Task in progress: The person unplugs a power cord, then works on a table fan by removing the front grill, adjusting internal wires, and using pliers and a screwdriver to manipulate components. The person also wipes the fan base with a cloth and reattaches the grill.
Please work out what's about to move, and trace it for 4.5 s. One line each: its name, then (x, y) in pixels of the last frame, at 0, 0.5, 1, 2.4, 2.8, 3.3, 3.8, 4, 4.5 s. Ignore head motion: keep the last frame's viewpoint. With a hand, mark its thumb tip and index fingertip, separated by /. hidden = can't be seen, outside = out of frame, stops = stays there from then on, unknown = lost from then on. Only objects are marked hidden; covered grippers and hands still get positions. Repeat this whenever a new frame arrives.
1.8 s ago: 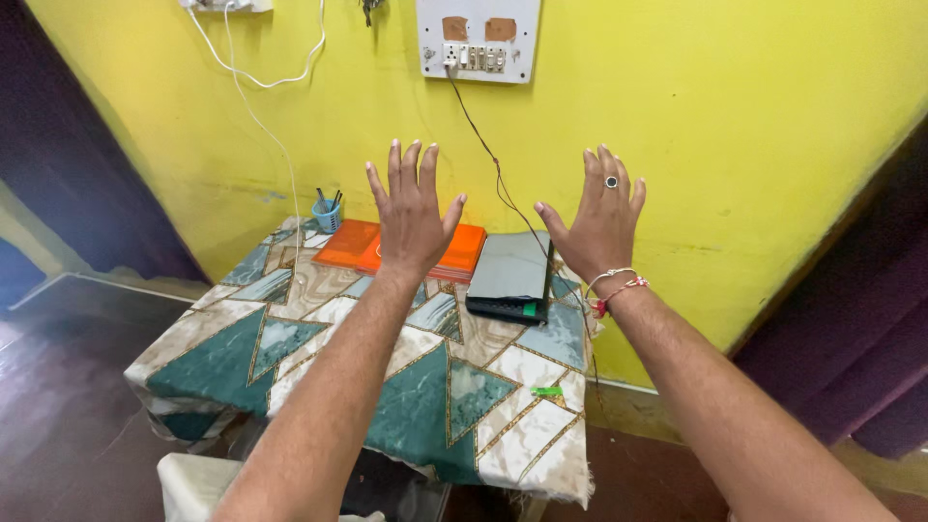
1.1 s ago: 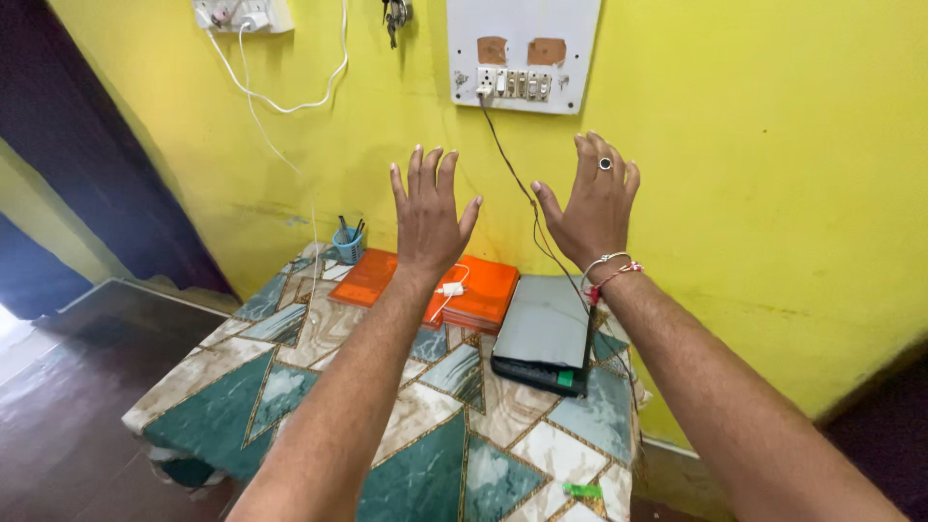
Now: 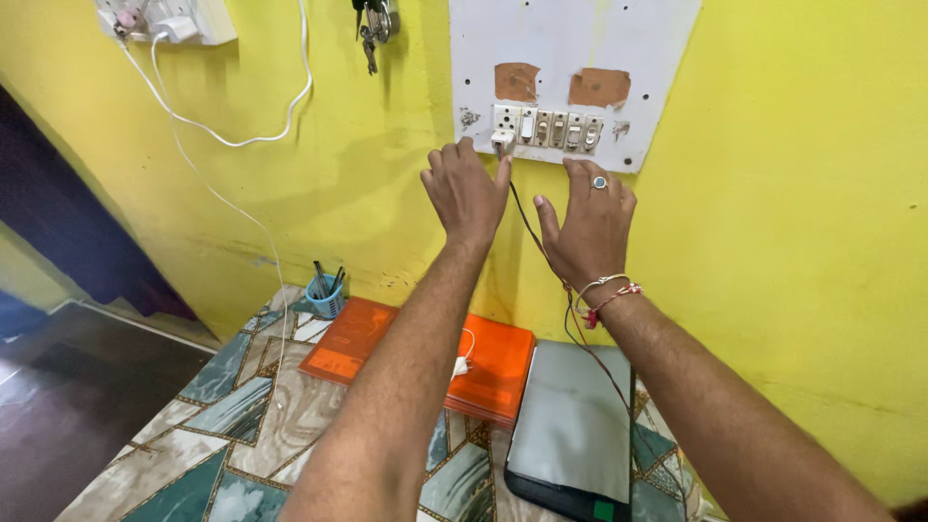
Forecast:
twisted power cord with white plug: (564, 284) (549, 292) (545, 294) (753, 472) outside outside outside outside outside
left hand: (507, 161)/(469, 148) (503, 162)/(476, 168) (495, 158)/(474, 160) (751, 330)/(741, 278) outside/(835, 514) outside outside outside outside
right hand: (539, 202)/(569, 160) (530, 197)/(549, 164) (534, 207)/(550, 174) (815, 348)/(828, 346) outside outside outside outside outside

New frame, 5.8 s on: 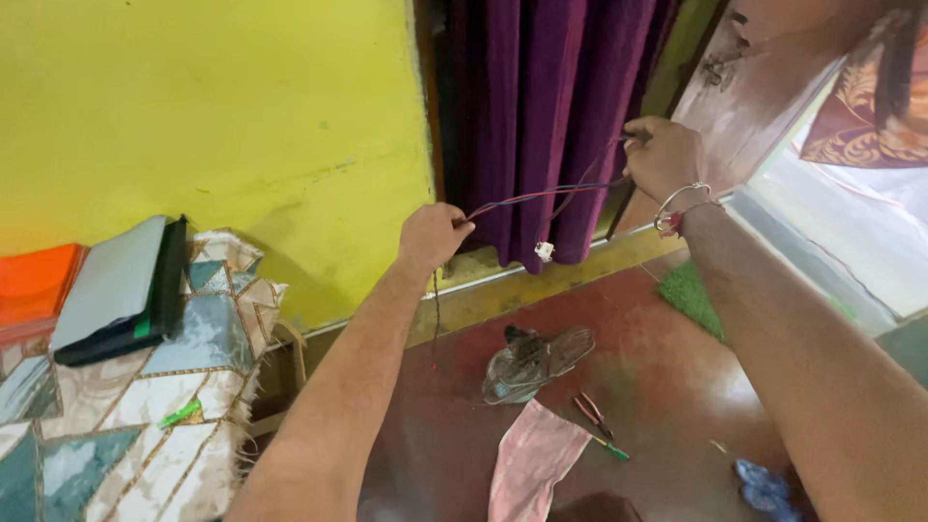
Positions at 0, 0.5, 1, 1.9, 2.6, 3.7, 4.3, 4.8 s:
twisted power cord with white plug: (529, 196) (566, 149) (559, 146) (542, 168) (529, 193) (507, 225) (501, 254) (495, 279)
left hand: (473, 226)/(463, 225) (511, 202)/(495, 211) (523, 188)/(508, 201) (517, 196)/(502, 209) (501, 213)/(495, 214) (478, 243)/(474, 241) (472, 276)/(471, 272) (475, 302)/(468, 297)
right hand: (632, 140)/(627, 129) (665, 118)/(641, 121) (637, 148)/(640, 152) (615, 165)/(614, 162) (604, 179)/(606, 175) (571, 217)/(575, 214) (551, 245)/(558, 246) (534, 271)/(538, 265)

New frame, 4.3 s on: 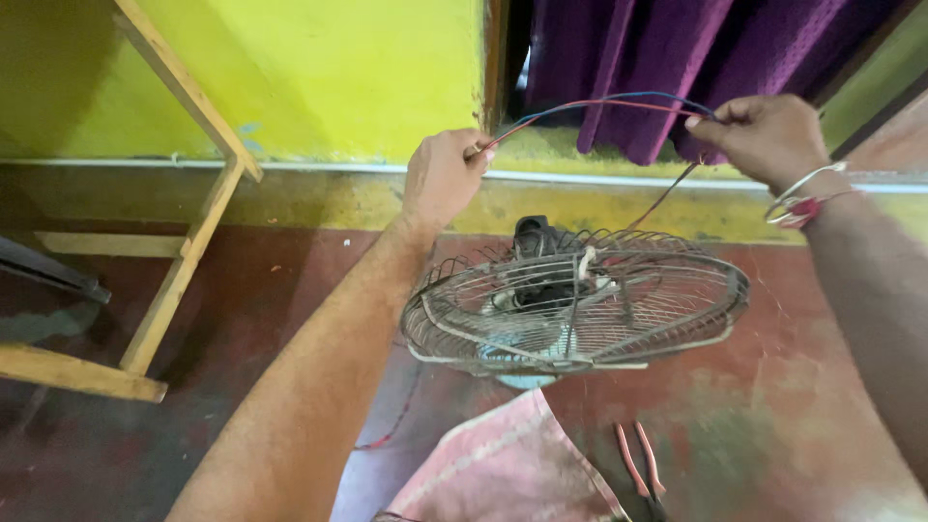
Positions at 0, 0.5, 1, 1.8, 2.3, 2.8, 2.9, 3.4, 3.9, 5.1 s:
twisted power cord with white plug: (566, 106) (544, 176) (542, 207) (470, 421) (459, 444) (441, 444) stops
left hand: (492, 151)/(493, 144) (500, 225)/(490, 214) (514, 238)/(502, 238) (509, 238)/(501, 246) (482, 240)/(479, 246) (511, 226)/(514, 231) (514, 222)/(517, 229) (475, 266)/(484, 268) (447, 240)/(451, 231) (475, 359)/(446, 333)
right hand: (693, 127)/(709, 137) (637, 181)/(648, 177) (627, 174)/(638, 165) (636, 218)/(656, 230) (648, 210)/(648, 208) (592, 204)/(596, 197) (593, 206)/(597, 211) (614, 184)/(609, 214) (607, 192)/(602, 214) (510, 389)/(505, 373)

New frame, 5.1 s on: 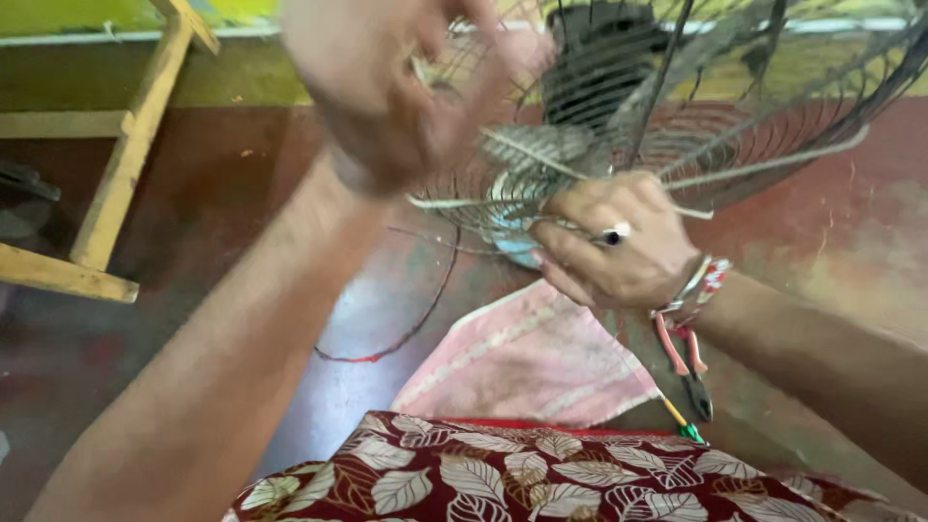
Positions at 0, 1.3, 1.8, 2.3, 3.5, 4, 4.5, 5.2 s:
left hand: (542, 144)/(485, 104) (475, 354)/(476, 316) (426, 306)/(431, 265) (445, 277)/(434, 255) (513, 353)/(493, 319) (504, 374)/(481, 343) (526, 342)/(506, 302) (588, 303)/(549, 277)
right hand: (553, 245)/(549, 219) (522, 339)/(522, 289) (486, 306)/(484, 253) (518, 300)/(505, 253) (640, 379)/(674, 336) (621, 375)/(652, 322) (591, 349)/(631, 292) (771, 312)/(869, 245)

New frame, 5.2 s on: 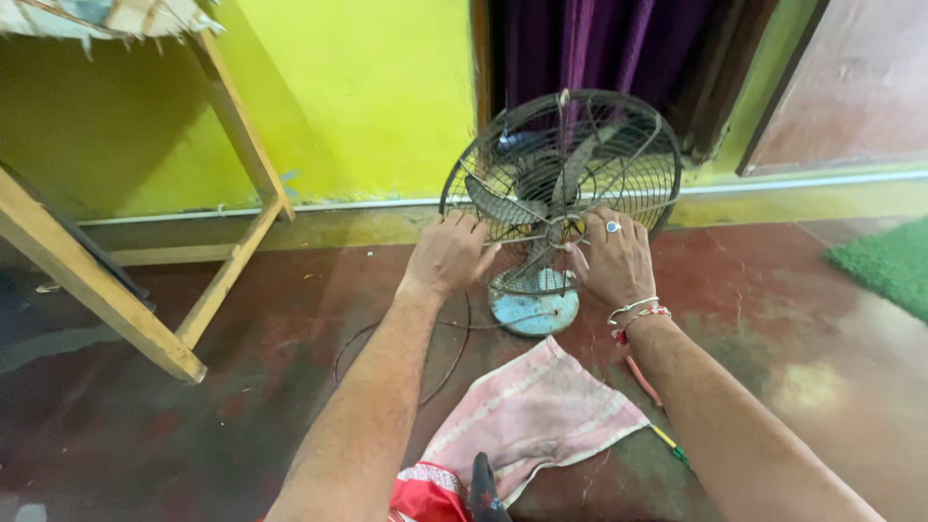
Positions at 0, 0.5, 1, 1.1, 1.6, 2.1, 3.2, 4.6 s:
pink cloth: (531, 413) (531, 413) (531, 413) (531, 413) (531, 413) (531, 413) (531, 413) (503, 404)
left hand: (496, 249)/(479, 240) (498, 213)/(484, 184) (488, 204)/(475, 173) (489, 203)/(476, 165) (517, 39)/outside (515, 132)/(502, 80) (540, 337)/(533, 322) (473, 397)/(471, 397)
right hand: (568, 247)/(586, 213) (570, 188)/(591, 146) (569, 149)/(594, 103) (567, 153)/(593, 97) (602, 53)/outside (611, 81)/(655, 7) (610, 331)/(632, 293) (538, 411)/(543, 402)

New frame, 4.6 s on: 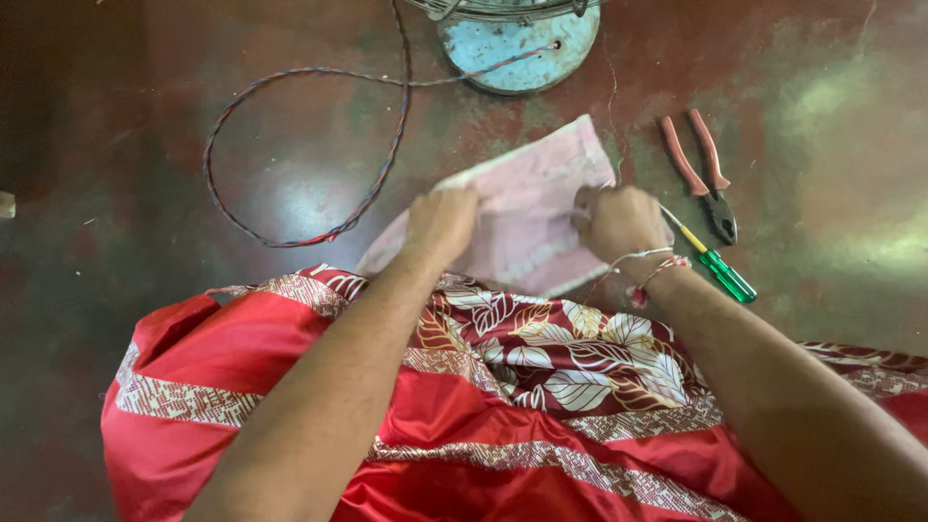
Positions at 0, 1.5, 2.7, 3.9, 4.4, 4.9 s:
pink cloth: (519, 215) (646, 257) (864, 269) (864, 269) (864, 269) (473, 114)
left hand: (471, 203)/(468, 202) (511, 239)/(499, 230) (458, 326)/(439, 306) (444, 213)/(430, 191) (430, 203)/(422, 184) (480, 191)/(464, 157)
right hand: (574, 223)/(581, 208) (629, 183)/(645, 172) (558, 320)/(573, 301) (577, 209)/(607, 163) (576, 211)/(595, 153) (546, 151)/(544, 117)

